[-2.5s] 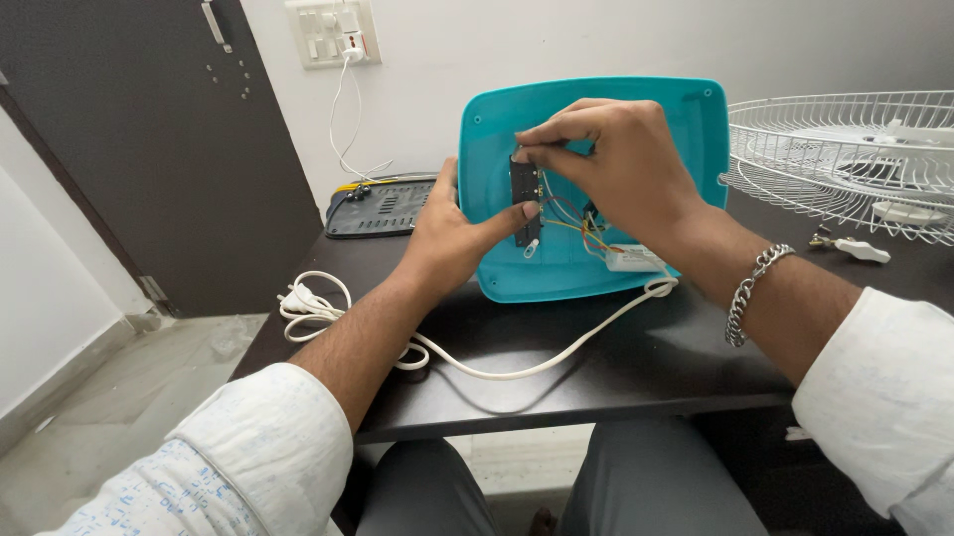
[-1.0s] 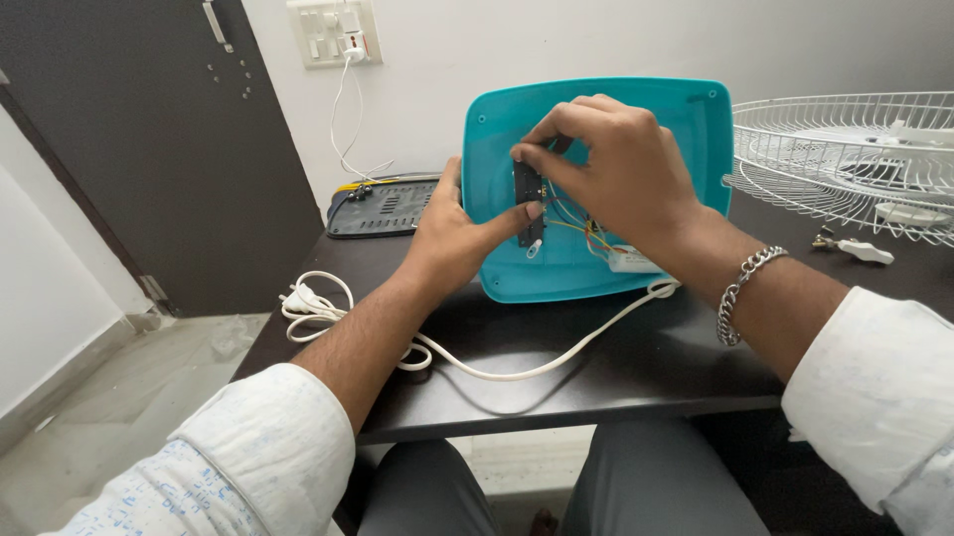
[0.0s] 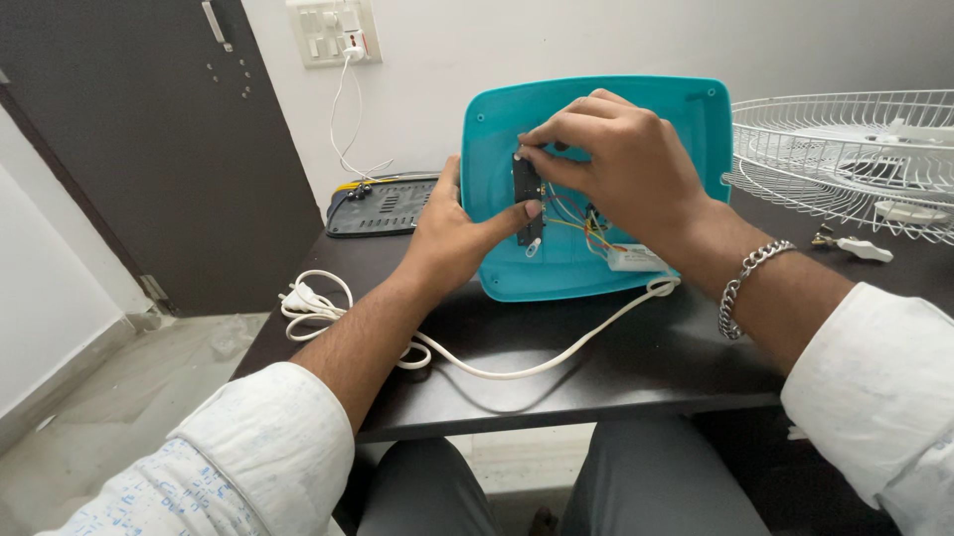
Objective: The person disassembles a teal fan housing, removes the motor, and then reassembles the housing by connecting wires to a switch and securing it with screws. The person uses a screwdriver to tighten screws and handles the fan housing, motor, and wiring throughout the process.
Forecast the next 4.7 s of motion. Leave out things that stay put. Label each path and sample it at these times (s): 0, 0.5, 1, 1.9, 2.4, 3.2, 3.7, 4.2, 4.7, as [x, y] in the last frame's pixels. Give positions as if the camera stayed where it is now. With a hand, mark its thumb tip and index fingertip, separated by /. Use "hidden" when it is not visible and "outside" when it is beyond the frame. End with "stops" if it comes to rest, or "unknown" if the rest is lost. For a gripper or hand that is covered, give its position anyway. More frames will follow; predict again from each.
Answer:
yellow screwdriver: hidden hidden hidden [712, 274] [712, 274] [712, 274] [710, 270] [811, 202] [613, 129]
right hand: [525, 159]/[533, 143] [527, 162]/[527, 143] [527, 155]/[533, 128] [674, 63]/[646, 102] [805, 142]/[767, 231] [768, 195]/[751, 260] [703, 291]/[741, 261] [838, 168]/[840, 181] [647, 116]/[649, 98]

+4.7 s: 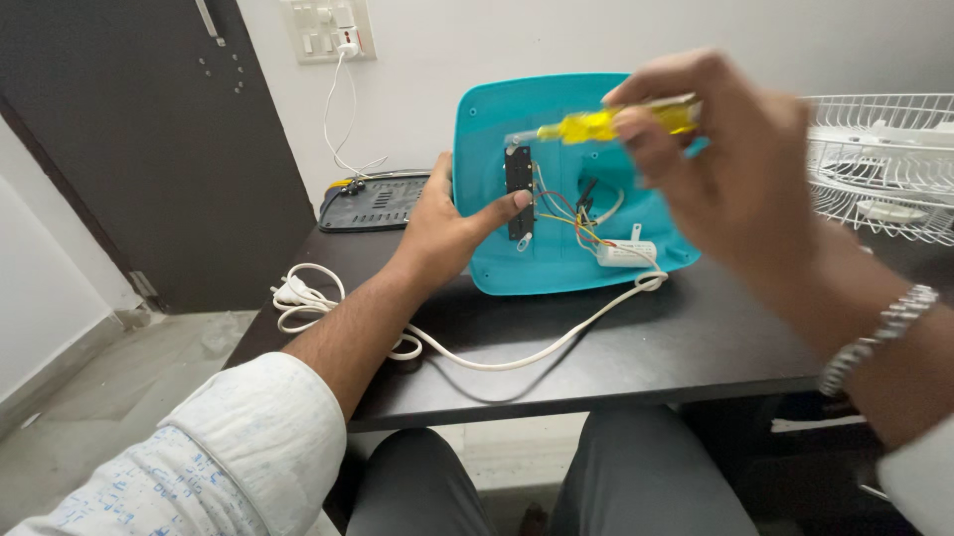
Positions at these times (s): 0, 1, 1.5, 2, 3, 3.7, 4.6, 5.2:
yellow screwdriver: [604, 125] [586, 153] [573, 141] [553, 147] [568, 152] [565, 150] [561, 147] [576, 98]
right hand: [638, 112]/[640, 94] [548, 157]/[564, 141] [530, 148]/[553, 129] [524, 162]/[534, 144] [536, 170]/[544, 146] [534, 171]/[541, 143] [531, 173]/[538, 132] [537, 115]/[560, 80]

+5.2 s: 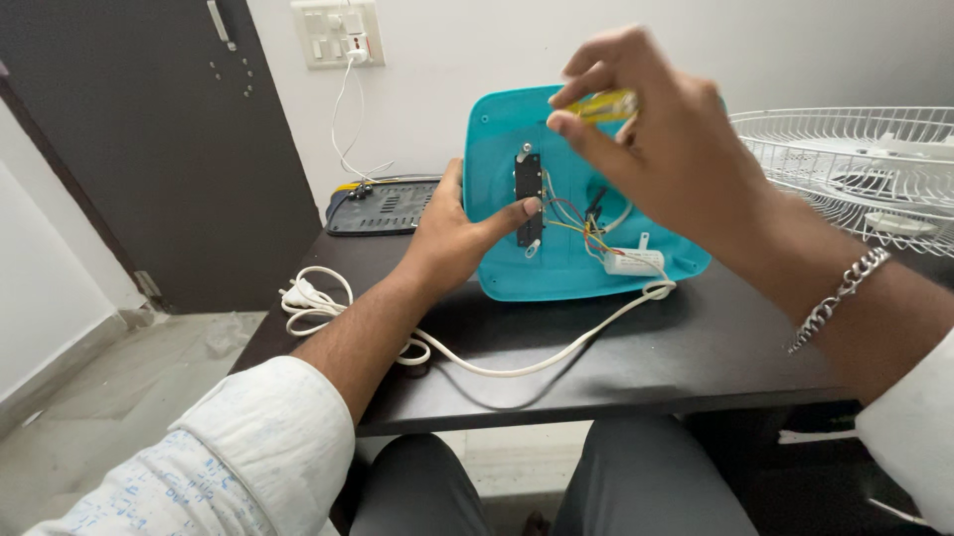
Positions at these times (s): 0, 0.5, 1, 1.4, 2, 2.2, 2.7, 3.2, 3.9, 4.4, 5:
yellow screwdriver: [593, 109] [585, 137] [582, 131] [546, 142] [544, 140] [544, 139] [545, 138] [543, 152] [547, 157] [544, 140] hidden
right hand: [554, 124]/[578, 91] [561, 157]/[590, 126] [555, 156]/[581, 103] [556, 158]/[516, 108] [542, 164]/[520, 112] [546, 170]/[512, 146] [552, 187]/[489, 149] [570, 201]/[494, 178] [572, 204]/[499, 187] [556, 151]/[515, 133] [547, 174]/[518, 158]

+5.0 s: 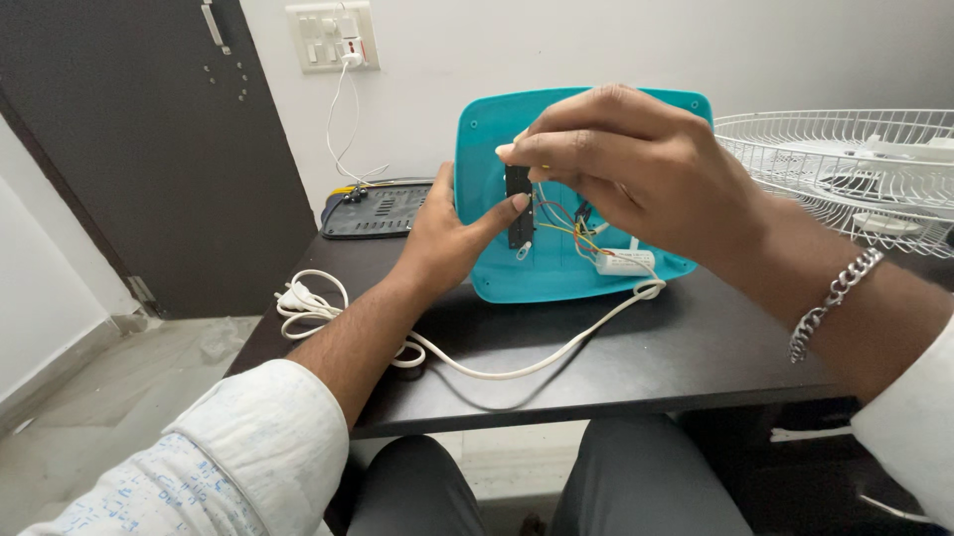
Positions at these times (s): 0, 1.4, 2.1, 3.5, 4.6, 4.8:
yellow screwdriver: hidden hidden [535, 150] [544, 170] [534, 136] [537, 141]
right hand: [538, 177]/[509, 161] [529, 178]/[509, 151] [540, 163]/[513, 131] [518, 181]/[506, 150] [535, 150]/[519, 117] [548, 150]/[511, 109]

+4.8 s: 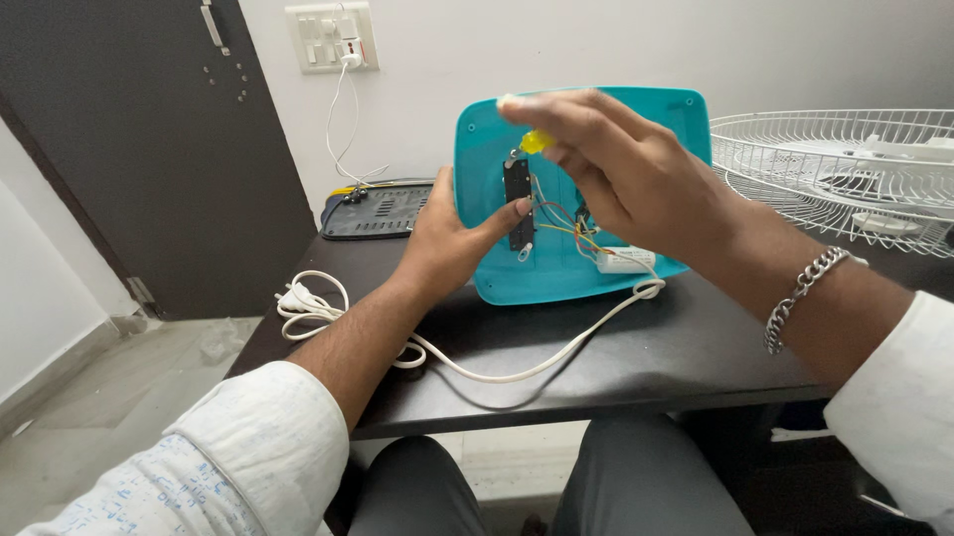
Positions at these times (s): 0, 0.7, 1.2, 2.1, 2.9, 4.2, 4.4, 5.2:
yellow screwdriver: [538, 141] [559, 120] [551, 137] [539, 165] [547, 178] hidden hidden hidden
right hand: [549, 151]/[513, 110] [553, 137]/[537, 101] [519, 187]/[499, 162] [521, 181]/[518, 150] [531, 199]/[532, 170] [559, 185]/[530, 172] [551, 172]/[535, 156] [546, 189]/[511, 172]

